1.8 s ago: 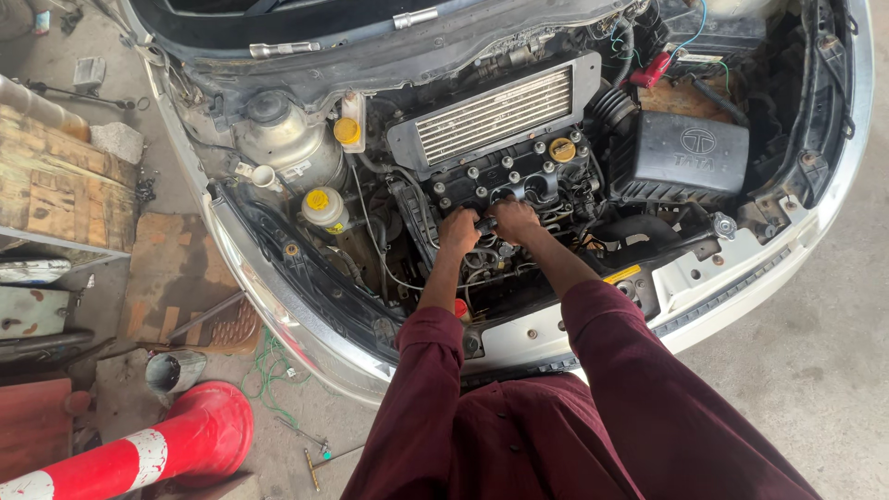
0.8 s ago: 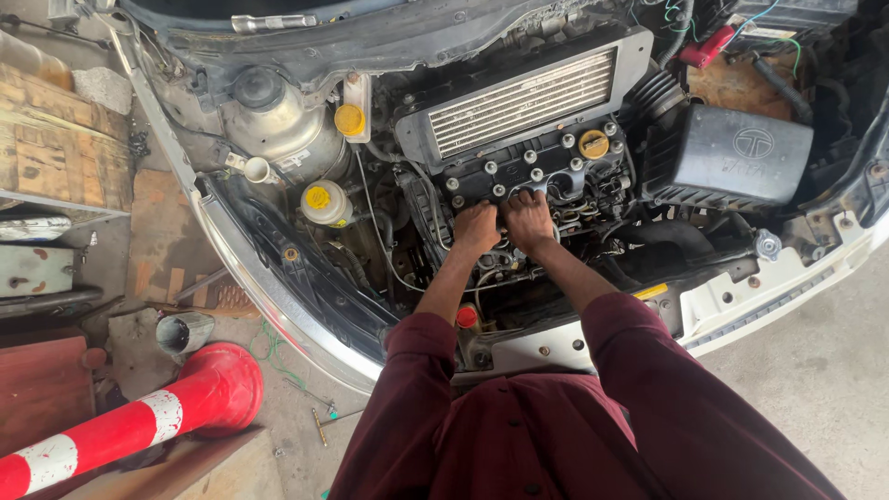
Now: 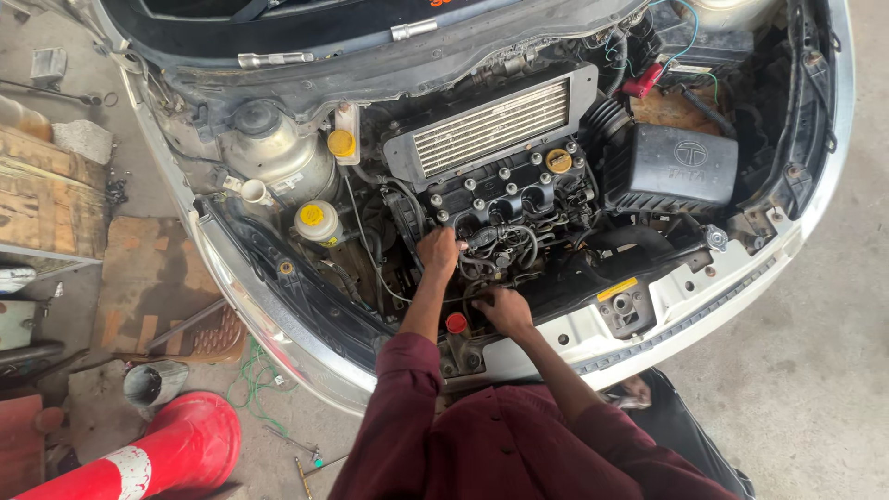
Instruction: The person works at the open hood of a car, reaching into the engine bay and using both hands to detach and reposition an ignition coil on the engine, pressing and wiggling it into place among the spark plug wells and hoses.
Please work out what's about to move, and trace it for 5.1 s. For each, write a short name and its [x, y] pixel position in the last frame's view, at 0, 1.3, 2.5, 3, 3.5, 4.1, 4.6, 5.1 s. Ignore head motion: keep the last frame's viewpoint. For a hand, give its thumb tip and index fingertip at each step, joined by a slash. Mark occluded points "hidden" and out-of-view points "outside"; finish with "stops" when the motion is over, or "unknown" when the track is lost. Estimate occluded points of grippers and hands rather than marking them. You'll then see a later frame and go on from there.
black ignition coil: [463, 242] [481, 242] [482, 239] stops
left hand: [469, 240]/[452, 235] [472, 242]/[476, 223] [488, 252]/[475, 219] [487, 238]/[478, 226] [488, 239]/[473, 232] [483, 236]/[474, 227] stops
right hand: [474, 301]/[482, 292] [478, 221]/[483, 243] [508, 237]/[494, 247] [483, 228]/[478, 233] [481, 234]/[477, 236] [481, 231]/[479, 233] [486, 235]/[479, 227] [488, 235]/[483, 231]

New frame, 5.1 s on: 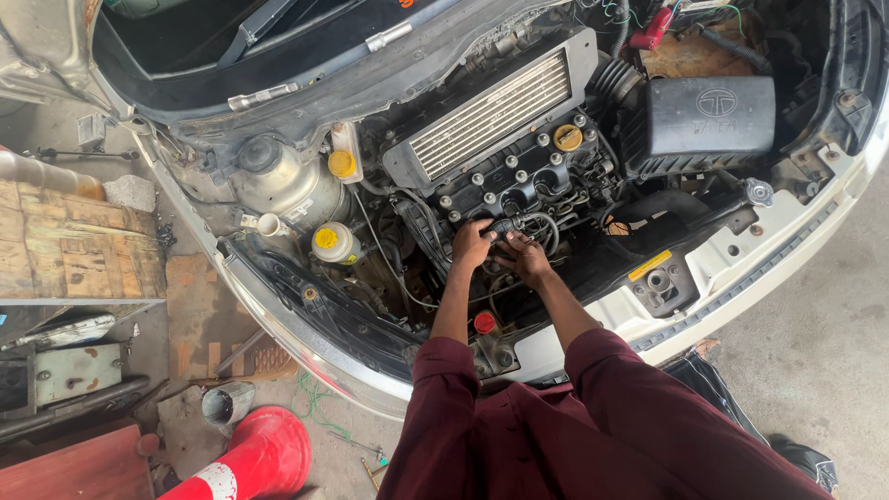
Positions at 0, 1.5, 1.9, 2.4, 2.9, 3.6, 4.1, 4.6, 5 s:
right hand: [505, 226]/[500, 223] [497, 223]/[495, 230] [497, 221]/[497, 228] [504, 224]/[498, 224] [494, 214]/[495, 227] [498, 222]/[498, 231] [544, 258]/[544, 249] [564, 265]/[564, 258] [517, 238]/[508, 211]

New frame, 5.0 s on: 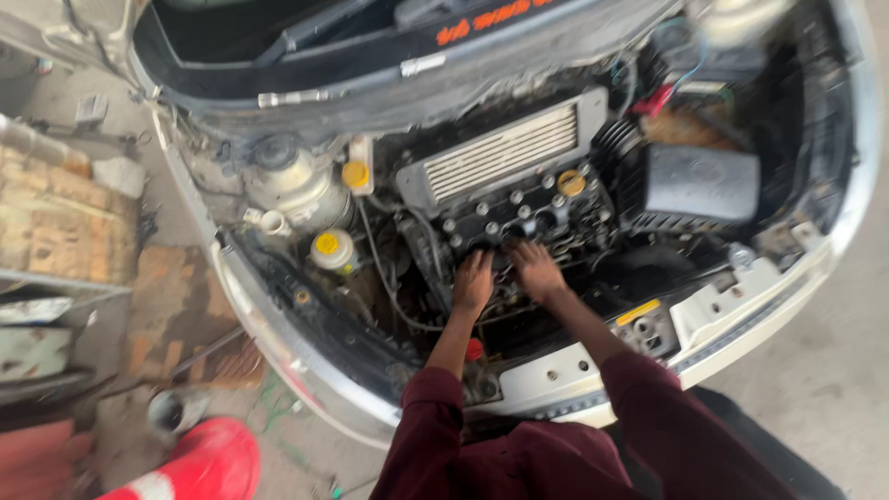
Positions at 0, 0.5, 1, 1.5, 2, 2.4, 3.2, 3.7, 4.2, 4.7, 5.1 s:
left hand: [496, 270]/[491, 248] [493, 275]/[484, 266] [490, 274]/[485, 259] [489, 274]/[488, 253] [495, 267]/[488, 252] [497, 270]/[488, 258] [499, 267]/[488, 254] [495, 271]/[490, 249] [496, 267]/[488, 251] [494, 277]/[490, 258] [496, 271]/[486, 260]

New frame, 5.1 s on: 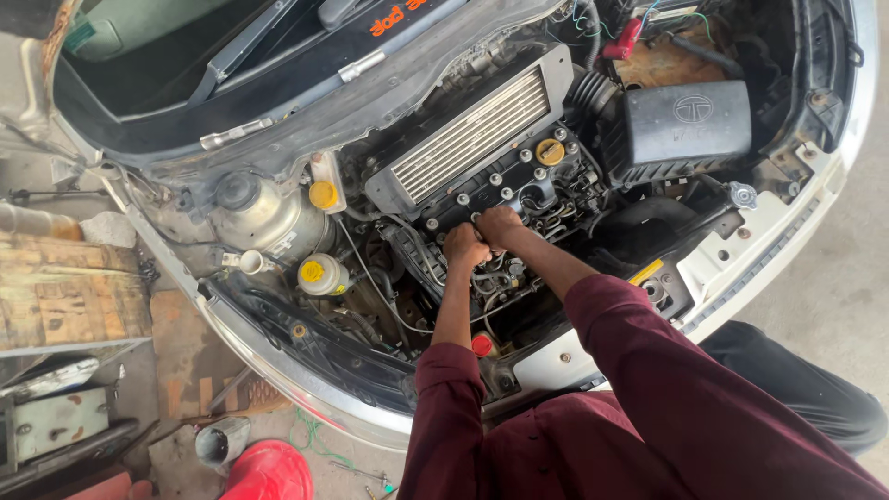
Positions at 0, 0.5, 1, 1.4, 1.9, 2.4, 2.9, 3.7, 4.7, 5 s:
left hand: [492, 254]/[480, 245] [494, 255]/[486, 243] [493, 247]/[485, 242] [492, 254]/[478, 241] [501, 253]/[484, 249] [492, 243]/[483, 241] [490, 255]/[478, 233] [492, 250]/[479, 242] [502, 253]/[489, 239] [505, 253]/[494, 233]
right hand: [493, 253]/[487, 234] [488, 259]/[482, 237] [491, 257]/[486, 245] [500, 256]/[492, 238] [496, 243]/[497, 238] [493, 239]/[493, 235] [501, 258]/[484, 230] [488, 243]/[484, 230] [549, 345]/[550, 331] [550, 350]/[549, 337]

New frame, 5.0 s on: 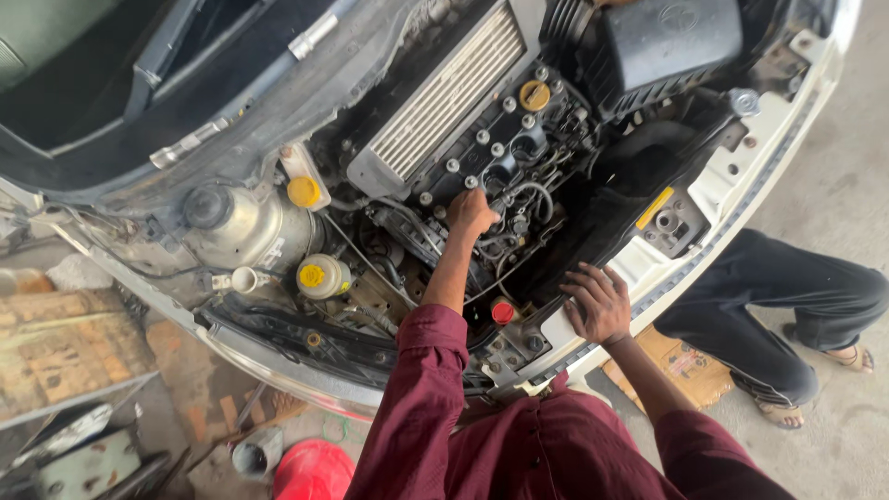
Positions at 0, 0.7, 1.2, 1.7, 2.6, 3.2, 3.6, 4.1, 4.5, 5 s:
black ignition coil: [488, 211] [487, 217] [486, 206] [482, 203] [494, 204] [503, 203] [497, 197] [486, 200] [485, 206] [491, 200]
left hand: [501, 212]/[486, 193] [481, 221]/[477, 212] [479, 200]/[471, 187] [488, 215]/[474, 198] [487, 212]/[484, 204] [504, 212]/[502, 194] [491, 204]/[487, 187] [493, 197]/[480, 192] [486, 201]/[474, 197] [493, 189]/[480, 193]
right hand: [568, 301]/[564, 288] [560, 311]/[556, 294] [555, 297]/[552, 284] [553, 293]/[549, 280] [561, 305]/[558, 290] [569, 309]/[563, 293] [567, 297]/[562, 283] [535, 243]/[544, 239] [476, 184]/[475, 197] [483, 192]/[496, 205]

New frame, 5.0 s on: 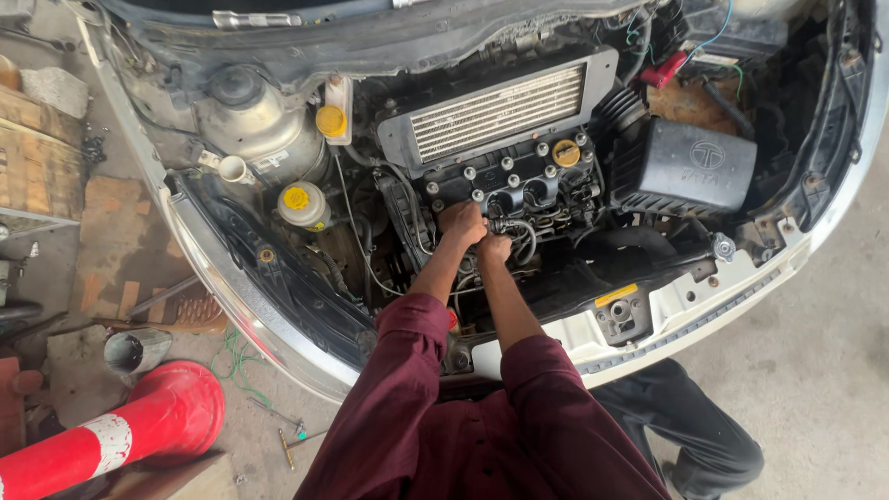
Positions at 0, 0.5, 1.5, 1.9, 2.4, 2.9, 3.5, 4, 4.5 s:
left hand: [491, 216]/[478, 214] [485, 230]/[478, 224] [462, 240]/[468, 219] [470, 236]/[476, 218] stops

